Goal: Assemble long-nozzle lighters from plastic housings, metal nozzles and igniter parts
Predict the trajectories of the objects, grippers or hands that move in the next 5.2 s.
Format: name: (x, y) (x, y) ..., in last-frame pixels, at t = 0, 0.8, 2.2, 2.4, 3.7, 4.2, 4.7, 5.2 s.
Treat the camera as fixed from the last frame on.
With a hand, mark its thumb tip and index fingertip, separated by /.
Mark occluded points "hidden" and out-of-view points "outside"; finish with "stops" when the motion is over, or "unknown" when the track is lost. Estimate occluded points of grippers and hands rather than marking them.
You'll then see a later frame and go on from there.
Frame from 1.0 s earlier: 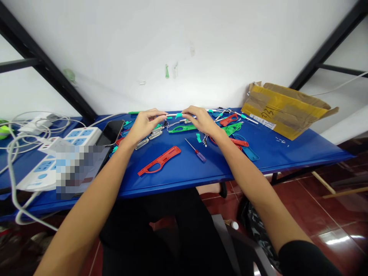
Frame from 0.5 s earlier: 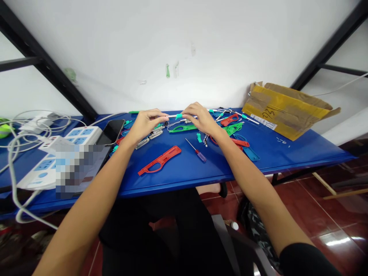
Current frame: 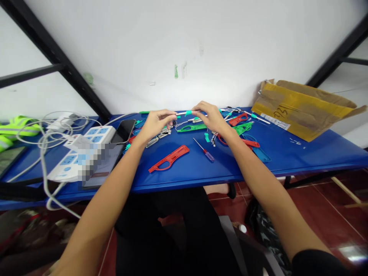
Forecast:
metal nozzle with teal collar and white wires: (189, 113) (187, 115) (184, 113) (181, 105) (163, 108) (172, 111) (183, 118) (171, 107)
left hand: (178, 118)/(178, 117) (175, 116)/(173, 119) (178, 121)/(179, 120) (177, 114)/(177, 114) (177, 110)/(175, 112) (140, 92)/(153, 97) (186, 123)/(187, 114) (173, 110)/(177, 104)
right hand: (192, 112)/(191, 115) (189, 114)/(189, 117) (187, 111)/(190, 97) (186, 112)/(189, 103) (180, 114)/(182, 117) (184, 110)/(188, 116) (184, 115)/(188, 123) (196, 110)/(189, 109)

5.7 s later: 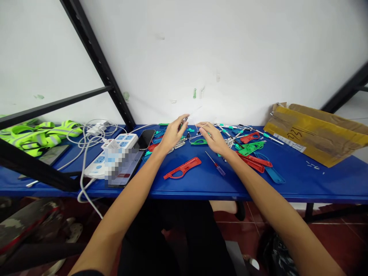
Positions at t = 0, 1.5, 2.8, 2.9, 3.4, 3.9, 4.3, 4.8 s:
metal nozzle with teal collar and white wires: (184, 121) (191, 128) (193, 132) (193, 132) (192, 134) (193, 134) (193, 128) (195, 127)
left hand: (187, 122)/(190, 115) (194, 130)/(196, 126) (195, 134)/(197, 131) (195, 134)/(197, 131) (196, 136)/(199, 133) (197, 135)/(201, 132) (192, 129)/(198, 125) (192, 130)/(198, 125)
right hand: (199, 129)/(191, 126) (204, 128)/(200, 127) (208, 131)/(202, 132) (208, 131)/(202, 132) (205, 133)/(200, 134) (201, 132)/(199, 131) (199, 134)/(200, 122) (204, 129)/(200, 126)

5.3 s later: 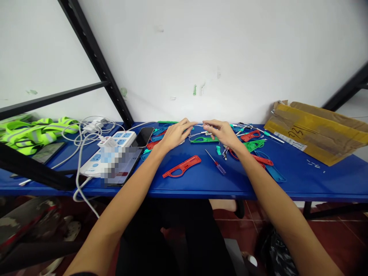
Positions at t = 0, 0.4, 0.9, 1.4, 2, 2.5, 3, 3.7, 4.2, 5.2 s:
metal nozzle with teal collar and white wires: (194, 125) (196, 128) (194, 132) (193, 129) (194, 128) (191, 133) (191, 134) (191, 133) (195, 130) (191, 127)
left hand: (192, 128)/(198, 124) (194, 131)/(200, 127) (200, 133)/(196, 133) (197, 129)/(194, 134) (197, 127)/(195, 131) (196, 133)/(195, 135) (200, 133)/(195, 138) (197, 130)/(191, 140) (196, 128)/(196, 135) (186, 123)/(187, 128)
right hand: (203, 127)/(200, 124) (203, 125)/(204, 127) (200, 124)/(205, 128) (199, 127)/(205, 128) (205, 120)/(205, 126) (198, 129)/(202, 129) (197, 129)/(200, 132) stops

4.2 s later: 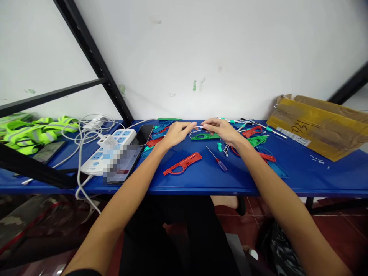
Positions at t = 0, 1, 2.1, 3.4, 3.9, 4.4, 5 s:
metal nozzle with teal collar and white wires: (196, 126) (191, 124) (190, 134) (181, 143) (169, 153) (166, 157) (157, 166)
left hand: (196, 124)/(197, 131) (186, 119)/(188, 124) (186, 136)/(192, 131) (186, 145)/(182, 138) (174, 155)/(176, 150) (171, 156)/(174, 155) (161, 165)/(164, 166)
right hand: (202, 127)/(201, 127) (199, 126)/(199, 128) (193, 132)/(194, 133) (185, 143)/(180, 140) (178, 149)/(177, 152) (173, 156)/(170, 157) (180, 165)/(177, 161)

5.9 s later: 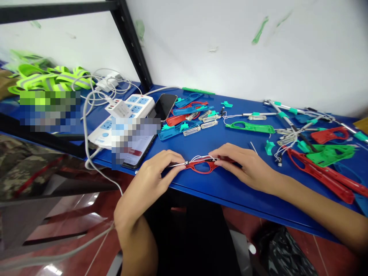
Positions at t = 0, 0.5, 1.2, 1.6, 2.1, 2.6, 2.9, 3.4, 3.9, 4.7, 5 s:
metal nozzle with teal collar and white wires: (178, 165) (180, 168) (180, 167) (181, 166) (182, 163) (182, 167) (185, 169) (183, 166) (189, 165) (189, 158) (165, 157)
left hand: (185, 166)/(186, 166) (188, 168)/(189, 170) (186, 168)/(192, 164) (186, 169)/(193, 167) (184, 167)/(192, 165) (184, 170)/(192, 169) (184, 173)/(192, 172) (184, 172)/(192, 169) (189, 166)/(196, 164) (200, 158)/(202, 143) (226, 109)/(234, 104)
right hand: (217, 163)/(207, 160) (215, 160)/(209, 161) (213, 160)/(209, 160) (215, 159)/(209, 160) (214, 159)/(208, 160) (214, 160)/(207, 160) (214, 162)/(208, 162) (215, 164)/(208, 163) (218, 159)/(211, 160) (220, 159)/(219, 161) (219, 159)/(219, 160)

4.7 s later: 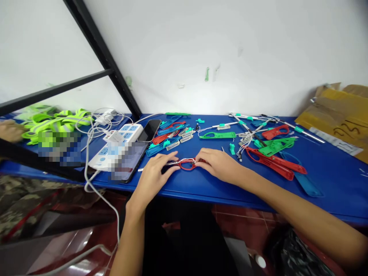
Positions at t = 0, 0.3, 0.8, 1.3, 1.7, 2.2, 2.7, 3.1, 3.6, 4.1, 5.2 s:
metal nozzle with teal collar and white wires: (167, 164) (148, 166) (148, 166) (148, 166) (148, 166) (148, 166) (147, 167) (152, 159) (156, 155) (157, 156) (159, 160)
red lighter housing half: (193, 164) (193, 164) (193, 164) (193, 164) (193, 164) (194, 164) (195, 163) (198, 162) (199, 161) (201, 163) (200, 165)
small teal plastic trigger: (200, 120) (201, 120) (192, 113) (188, 164) (188, 165) (188, 166) (190, 166) (192, 159) (195, 162) stops
left hand: (179, 165)/(179, 152) (197, 125)/(203, 120) (196, 116)/(198, 108) (183, 162)/(186, 160) (182, 164)/(183, 163) (181, 163)/(180, 164) (183, 164)/(184, 164) (186, 155)/(189, 157) (189, 157)/(191, 160) stops

